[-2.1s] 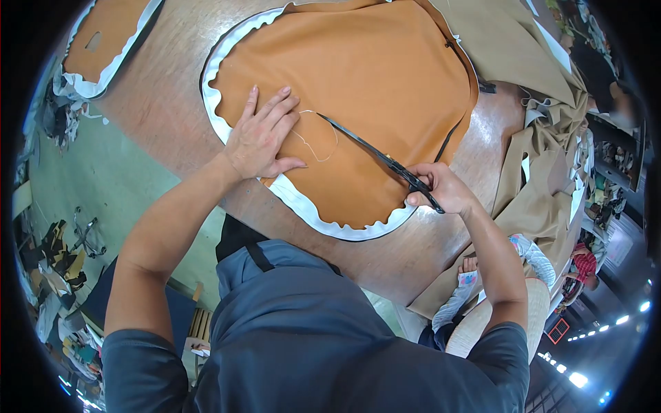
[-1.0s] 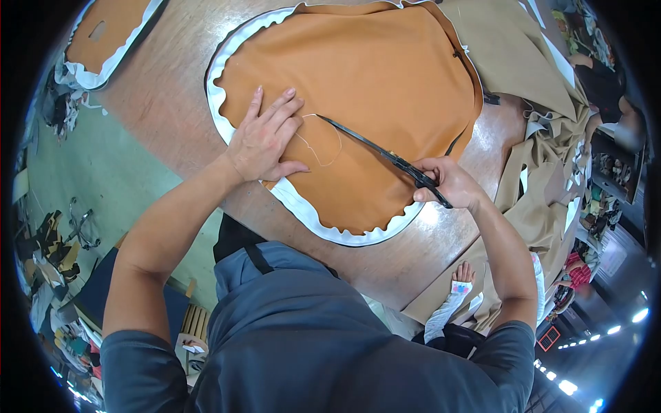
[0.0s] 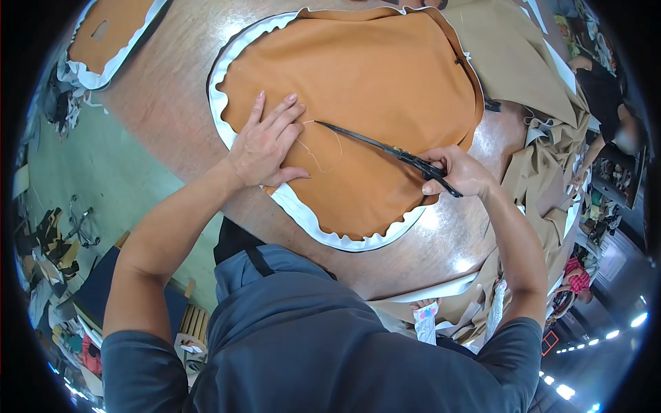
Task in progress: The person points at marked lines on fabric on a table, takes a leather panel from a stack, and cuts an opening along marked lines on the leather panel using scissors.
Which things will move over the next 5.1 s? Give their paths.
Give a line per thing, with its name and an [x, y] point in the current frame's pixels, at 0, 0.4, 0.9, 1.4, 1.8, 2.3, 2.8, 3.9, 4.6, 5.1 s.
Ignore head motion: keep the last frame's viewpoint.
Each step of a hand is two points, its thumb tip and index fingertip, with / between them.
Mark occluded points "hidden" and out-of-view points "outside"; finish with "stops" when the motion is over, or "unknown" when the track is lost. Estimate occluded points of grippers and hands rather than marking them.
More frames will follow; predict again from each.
orange leather panel with white edging: [348, 125] [346, 124] [347, 123] [348, 123] [351, 124] [345, 150] [329, 138] [334, 132] stops
large black scissors: [401, 155] [401, 145] [404, 132] [409, 138] [429, 175] [366, 186] [336, 186] [335, 167] [334, 170] [344, 164]
right hand: [421, 194]/[417, 171] [424, 184]/[418, 157] [432, 170]/[422, 144] [437, 179]/[430, 152] [413, 222]/[433, 193] [329, 211]/[353, 216] [321, 216]/[318, 216] [325, 200]/[323, 194] [324, 202]/[322, 196] [332, 196]/[336, 191]

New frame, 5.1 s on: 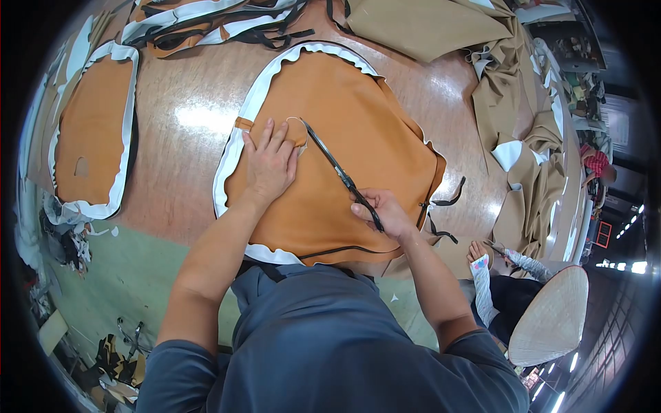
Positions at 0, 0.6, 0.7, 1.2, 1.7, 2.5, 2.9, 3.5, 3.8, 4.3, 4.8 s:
orange leather panel with white edging: [323, 158] [324, 157] [323, 157] [321, 157] [319, 156] [318, 157] [317, 158] [315, 160] [318, 161] [308, 161] [347, 159]
large black scissors: [346, 180] [353, 173] [354, 171] [359, 166] [361, 159] [364, 147] [367, 136] [370, 127] [378, 133] [376, 124] [427, 134]
left hand: [294, 150]/[289, 147] [295, 151]/[290, 148] [295, 151]/[290, 148] [294, 152]/[290, 146] [294, 152]/[289, 148] [293, 152]/[290, 148] [294, 153]/[290, 147] [294, 154]/[290, 147] [296, 154]/[289, 148] [274, 136]/[278, 125] [291, 157]/[286, 127]
right hand: [350, 207]/[350, 202] [359, 201]/[361, 197] [360, 200]/[362, 194] [368, 195]/[371, 189] [376, 184]/[372, 179] [380, 174]/[376, 161] [388, 160]/[381, 148] [393, 151]/[386, 138] [400, 158]/[393, 140] [354, 158]/[375, 146] [397, 148]/[414, 153]

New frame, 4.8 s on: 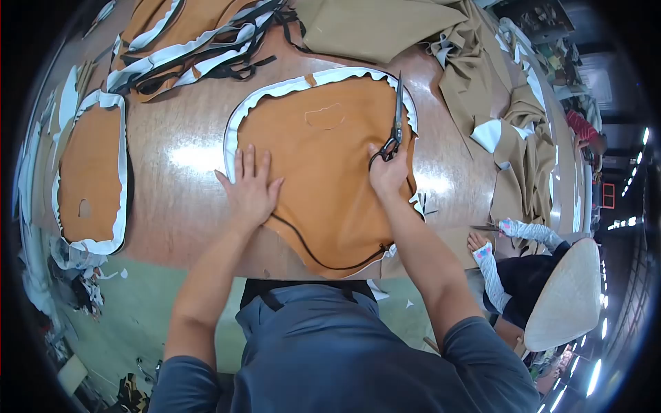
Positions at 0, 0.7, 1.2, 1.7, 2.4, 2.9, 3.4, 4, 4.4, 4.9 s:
orange leather panel with white edging: [322, 167] [281, 182] stops
large black scissors: [396, 129] [351, 194] [335, 201] [333, 191] [341, 186] [328, 197] [331, 199] [341, 195] [349, 191] [356, 186]
left hand: [270, 174]/[261, 148] [302, 145]/[302, 131] [302, 142]/[300, 134] [300, 143]/[299, 136] stops
right hand: [369, 149]/[387, 150] [343, 219]/[344, 219] [335, 225]/[329, 222] [333, 211]/[326, 213] [339, 207]/[338, 211] [324, 216]/[322, 223] [326, 217]/[324, 219] [336, 217]/[338, 218] [346, 214]/[348, 213] [358, 210]/[359, 208]

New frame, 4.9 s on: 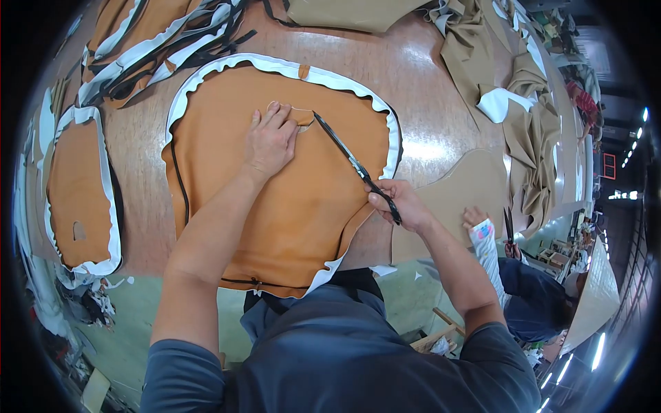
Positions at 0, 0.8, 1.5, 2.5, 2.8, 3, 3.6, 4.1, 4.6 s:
orange leather panel with white edging: [276, 171] [281, 168] [284, 164] [282, 160] stops
large black scissors: [362, 170] [387, 135] [389, 120] [385, 113] [384, 114] [381, 113] [380, 115] [376, 117] [372, 120]
right hand: [366, 197]/[366, 193] [404, 157]/[401, 149] [412, 139]/[406, 133] [411, 129]/[403, 125] [412, 130]/[401, 126] [408, 128]/[400, 124] [405, 130]/[394, 126] [401, 135]/[392, 129] [398, 137]/[390, 134]

